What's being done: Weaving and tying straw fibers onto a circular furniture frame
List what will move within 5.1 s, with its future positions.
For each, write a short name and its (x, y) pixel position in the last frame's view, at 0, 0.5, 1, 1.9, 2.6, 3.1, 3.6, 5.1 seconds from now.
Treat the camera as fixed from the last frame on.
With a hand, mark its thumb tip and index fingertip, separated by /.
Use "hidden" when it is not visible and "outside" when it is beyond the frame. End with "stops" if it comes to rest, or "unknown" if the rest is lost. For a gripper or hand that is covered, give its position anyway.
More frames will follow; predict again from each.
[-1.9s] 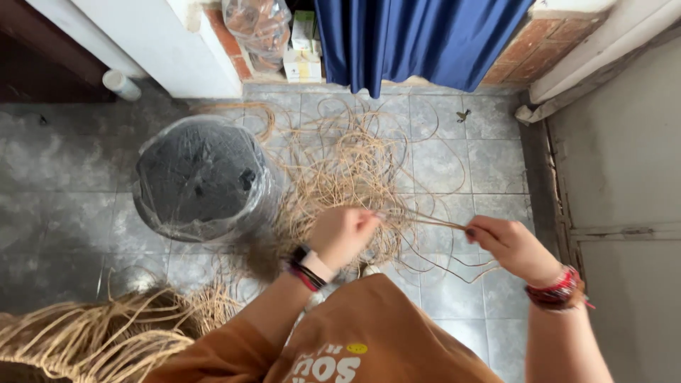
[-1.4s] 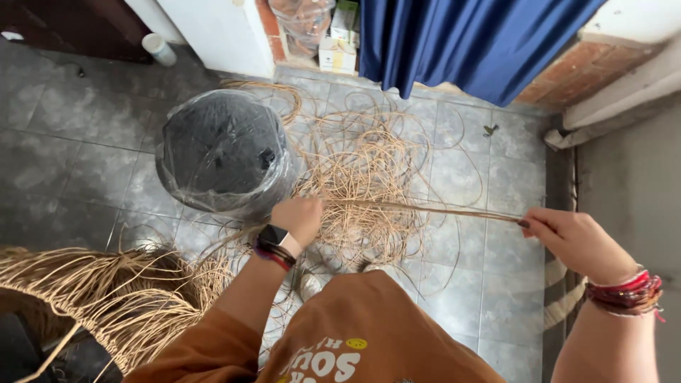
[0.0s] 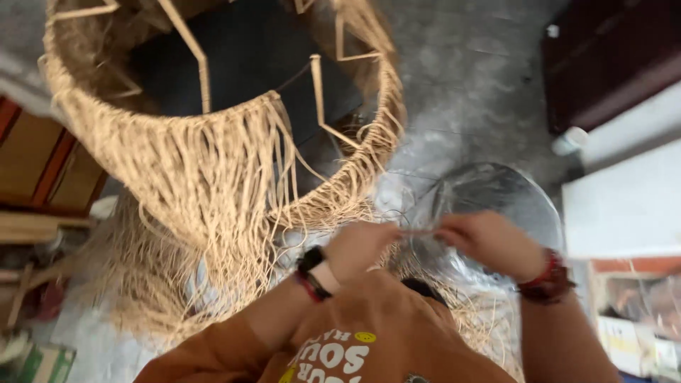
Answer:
long tan straw strand: (417, 231) (341, 183) (344, 139) (338, 129) (274, 45) (312, 95) (318, 85) (311, 115)
left hand: (392, 243)/(398, 234) (343, 225)/(327, 207) (330, 158)/(330, 152) (311, 148)/(312, 144) (350, 98)/(347, 92) (334, 125)/(334, 129) (319, 90)/(311, 89) (362, 138)/(368, 141)
right hand: (441, 237)/(439, 235) (360, 171)/(359, 176) (363, 119)/(356, 132) (365, 106)/(366, 116) (310, 40)/(296, 44) (332, 96)/(312, 84) (334, 96)/(329, 89) (323, 115)/(321, 116)

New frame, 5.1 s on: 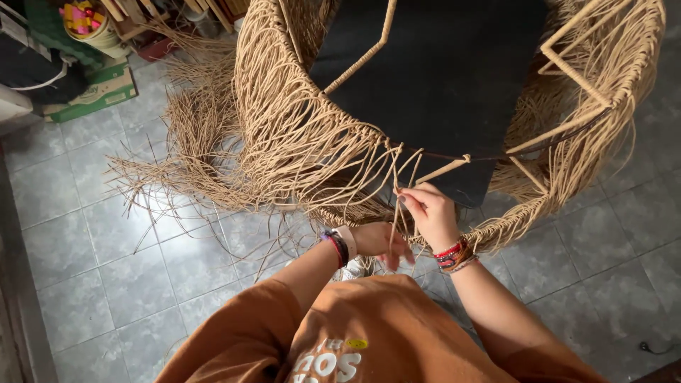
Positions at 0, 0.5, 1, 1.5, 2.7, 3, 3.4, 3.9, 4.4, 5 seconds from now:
long tan straw strand: (398, 179) (400, 179) (397, 180) (400, 179) (398, 178) (398, 177) (395, 177) (383, 171) (393, 170) (396, 156)
left hand: (410, 245)/(412, 251) (398, 244)/(402, 249) (407, 237)/(414, 247) (386, 253)/(379, 262) (369, 263)/(368, 262) (382, 244)/(378, 246) (366, 242)/(360, 243) (359, 199)/(358, 199) (377, 166)/(390, 167) (347, 68)/(349, 92)
right hand: (402, 195)/(400, 193) (407, 190)/(387, 187) (415, 187)/(389, 187) (419, 186)/(390, 185) (409, 185)/(383, 184) (405, 182)/(380, 183) (400, 184)/(378, 180) (385, 197)/(370, 191) (394, 201)/(378, 202) (408, 206)/(396, 211)

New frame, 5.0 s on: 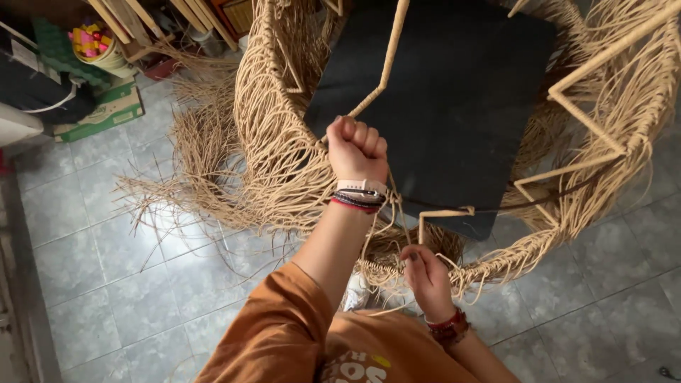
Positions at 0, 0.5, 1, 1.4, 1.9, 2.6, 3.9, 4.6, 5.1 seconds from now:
long tan straw strand: (398, 204) (394, 208) (388, 222) (373, 218) hidden hidden hidden hidden hidden
left hand: (346, 116)/(348, 141) (344, 170)/(364, 186) (354, 281)/(357, 306) (316, 262)/(317, 275) (317, 281)/(324, 322) outside outside outside outside
right hand: (410, 253)/(398, 257) (397, 262)/(390, 272) (404, 204)/(404, 189) (392, 196)/(391, 181) (398, 373)/(413, 354) outside outside outside outside

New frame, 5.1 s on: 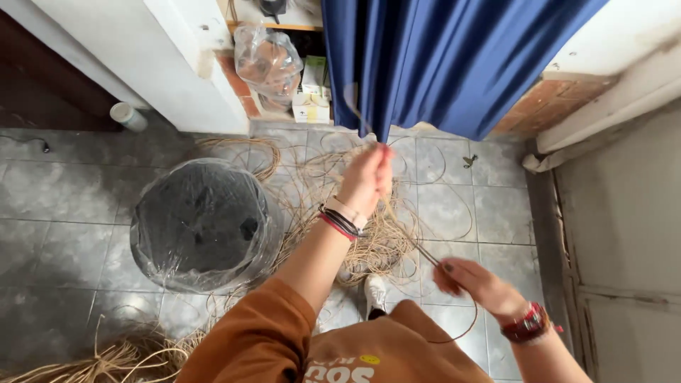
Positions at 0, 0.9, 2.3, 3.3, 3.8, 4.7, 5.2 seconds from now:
long tan straw strand: (415, 243) (419, 197) (432, 207) (422, 201) (401, 216) (440, 234) (426, 182)
left hand: (378, 148)/(389, 161) (341, 162)/(348, 163) (411, 191)/(415, 183) (318, 147)/(337, 148) (390, 185)/(415, 184) (444, 241)/(451, 203) (347, 228)/(327, 204)
right hand: (443, 262)/(438, 279) (478, 240)/(465, 245) (443, 215)/(445, 231) (439, 241)/(430, 250) (421, 235)/(407, 242) (444, 228)/(438, 225) (485, 183)/(482, 183)

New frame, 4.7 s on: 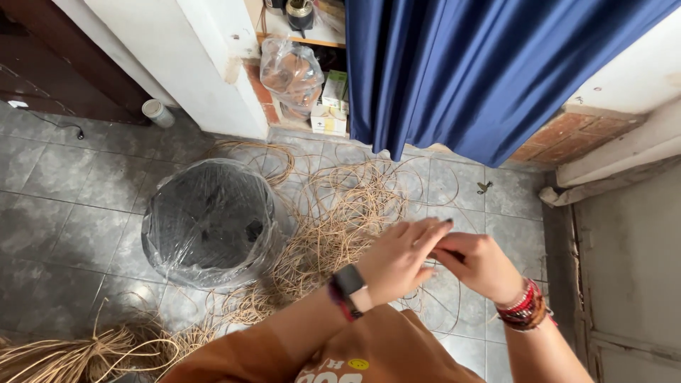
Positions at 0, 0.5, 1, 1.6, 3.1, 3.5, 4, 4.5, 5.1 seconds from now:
long tan straw strand: (431, 259) (424, 205) (291, 238) outside outside outside outside outside outside
left hand: (433, 266)/(443, 228) (341, 242)/(326, 216) (234, 327)/(228, 314) outside outside outside outside outside outside
right hand: (437, 253)/(431, 249) (482, 213)/(479, 212) (351, 195)/(359, 201) (131, 364)/(139, 358) outside outside outside outside outside

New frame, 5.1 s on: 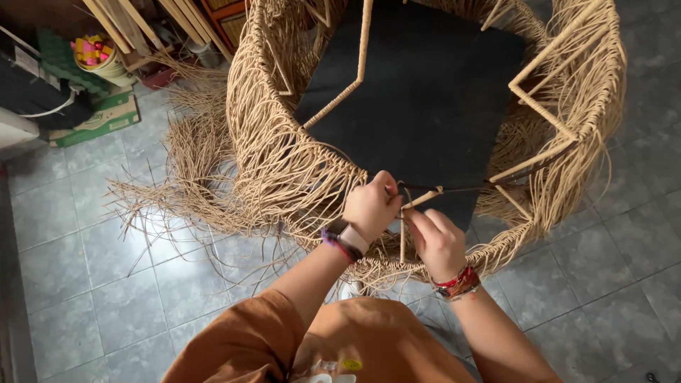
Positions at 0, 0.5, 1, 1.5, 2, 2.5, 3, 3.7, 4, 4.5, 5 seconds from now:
long tan straw strand: (405, 199) (384, 200) (378, 205) (373, 203) (371, 201) (375, 205) (370, 203) (367, 201) (365, 201) (378, 192) (375, 181)
left hand: (398, 200)/(393, 192) (370, 252)/(374, 252) (386, 250)/(387, 256) (383, 277)/(384, 279) (376, 279)/(376, 275) (376, 271)/(376, 274) (369, 259)/(376, 260) (362, 248)/(367, 252) (355, 242)/(354, 226) (368, 169)/(370, 168) (362, 119)/(364, 125)
right hand: (408, 221)/(404, 214) (387, 223)/(383, 220) (378, 219)/(376, 215) (376, 215)/(369, 206) (384, 211)/(369, 204) (388, 211)/(372, 207) (385, 209)/(367, 203) (362, 226)/(361, 205) (363, 222)/(355, 217) (386, 221)/(372, 222) (387, 233)/(372, 237)

